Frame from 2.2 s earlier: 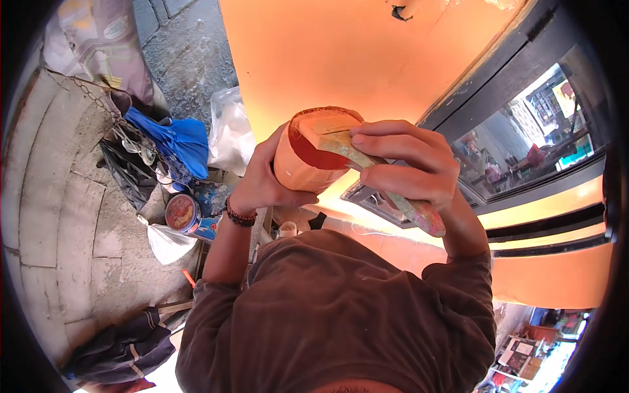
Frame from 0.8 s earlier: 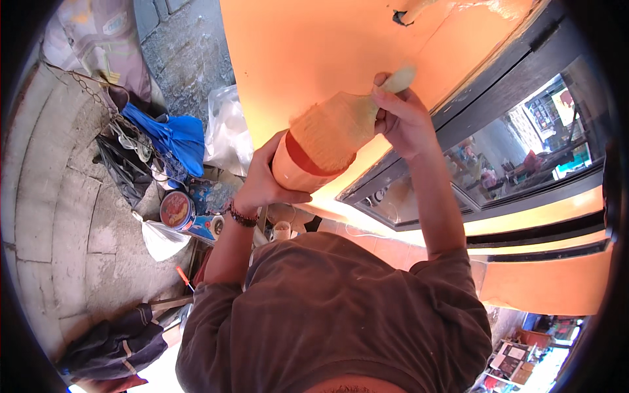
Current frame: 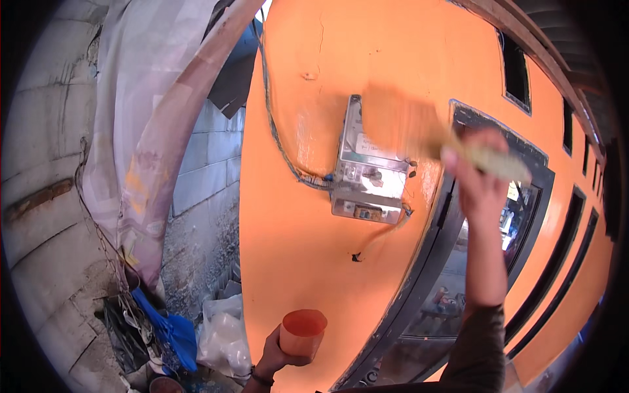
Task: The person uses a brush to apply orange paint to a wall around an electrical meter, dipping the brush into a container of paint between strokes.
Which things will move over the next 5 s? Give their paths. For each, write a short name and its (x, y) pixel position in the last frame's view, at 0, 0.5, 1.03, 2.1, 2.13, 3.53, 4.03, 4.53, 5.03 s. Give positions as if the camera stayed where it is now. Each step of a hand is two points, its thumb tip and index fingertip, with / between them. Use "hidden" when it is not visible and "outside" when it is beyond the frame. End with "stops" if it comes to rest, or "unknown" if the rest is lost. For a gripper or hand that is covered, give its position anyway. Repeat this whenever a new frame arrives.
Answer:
orange plastic paint cup: (302, 334) (289, 328) (279, 328) (274, 326) (275, 327) (266, 281) (249, 230) (248, 270) (246, 291)
wide paintbrush: (432, 138) (321, 2) outside hidden hidden (291, 86) (292, 78) (305, 25) hidden
left hand: (311, 357)/(302, 322) (300, 353)/(290, 318) (288, 352)/(275, 317) (287, 336)/(283, 317) (288, 336)/(283, 318) (274, 312)/(267, 266) (251, 267)/(256, 214) (255, 300)/(254, 255) (253, 317)/(251, 275)
right hand: (444, 155)/(460, 140) outside outside outside outside (298, 76)/(284, 70) (294, 74)/(285, 71) (307, 11)/(306, 5) (300, 5)/(300, 2)

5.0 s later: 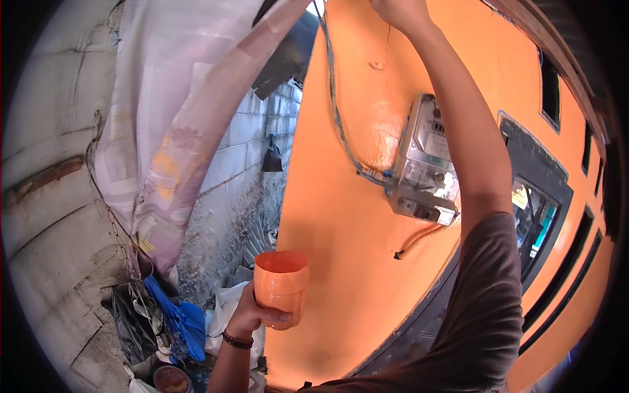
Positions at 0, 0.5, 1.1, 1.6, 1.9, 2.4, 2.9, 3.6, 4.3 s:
orange plastic paint cup: (281, 287) (301, 300) (301, 313) (296, 317) (295, 321) (301, 323) (288, 325) (290, 331) (290, 342)
wide paintbrush: hidden hidden (375, 58) (355, 133) (385, 110) (359, 64) (383, 118) (370, 166) (316, 148)
left hand: (289, 315)/(285, 269) (305, 330)/(307, 288) (306, 339)/(305, 302) (302, 344)/(300, 308) (303, 347)/(301, 310) (306, 347)/(304, 312) (295, 351)/(291, 315) (295, 358)/(295, 324) (299, 368)/(297, 331)
right hand: outside (368, 18)/(365, 18) (369, 61)/(366, 53) (370, 147)/(358, 135) (387, 119)/(378, 105) (368, 57)/(363, 46) (385, 131)/(375, 116) (382, 163)/(372, 160) (327, 158)/(321, 144)

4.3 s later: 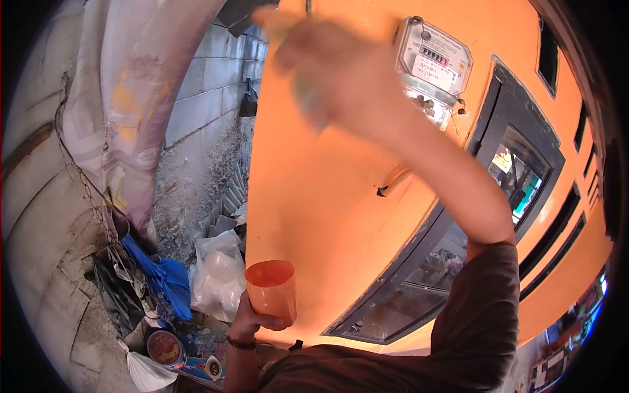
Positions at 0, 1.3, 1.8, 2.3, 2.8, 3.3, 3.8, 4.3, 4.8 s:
orange plastic paint cup: (271, 291) (257, 295) (265, 297) (270, 299) (268, 298) (267, 295) (275, 302) (274, 307) (274, 310)
wide paintbrush: (295, 61) (264, 61) (262, 86) (254, 69) (246, 52) (286, 94) (289, 176) (292, 110) (294, 169)
left hand: (283, 321)/(279, 279) (268, 321)/(260, 285) (276, 324)/(269, 287) (280, 327)/(275, 288) (279, 324)/(274, 288) (275, 323)/(272, 286) (282, 332)/(282, 290) (281, 338)/(280, 296) (281, 341)/(279, 295)
right hand: (308, 73)/(300, 54) (233, 96)/(248, 75) (233, 133)/(251, 107) outside (212, 97)/(232, 71) (251, 135)/(278, 110) (276, 203)/(286, 179) (275, 156)/(281, 134) (291, 194)/(289, 183)

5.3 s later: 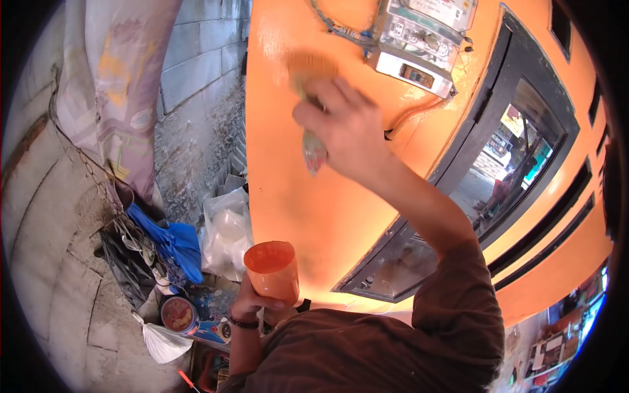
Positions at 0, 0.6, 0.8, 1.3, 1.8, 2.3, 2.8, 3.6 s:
orange plastic paint cup: (272, 271) (289, 278) (299, 289) (293, 319) (344, 308) (361, 320) (359, 333) (348, 320)
wide paintbrush: (312, 93) (306, 121) (319, 74) (363, 282) (398, 271) (421, 299) (408, 323) (390, 317)
left hand: (282, 303)/(278, 257) (301, 313)/(294, 265) (313, 321)/(301, 274) (321, 347)/(293, 305) (370, 332)/(337, 291) (375, 336)/(349, 302) (367, 335)/(337, 313) (363, 342)/(330, 305)
right hand: (309, 128)/(311, 117) (309, 135)/(314, 120) (302, 112)/(306, 101) (367, 275)/(369, 269) (414, 270)/(407, 263) (430, 297)/(433, 273) (397, 338)/(398, 333) (395, 326)/(391, 321)

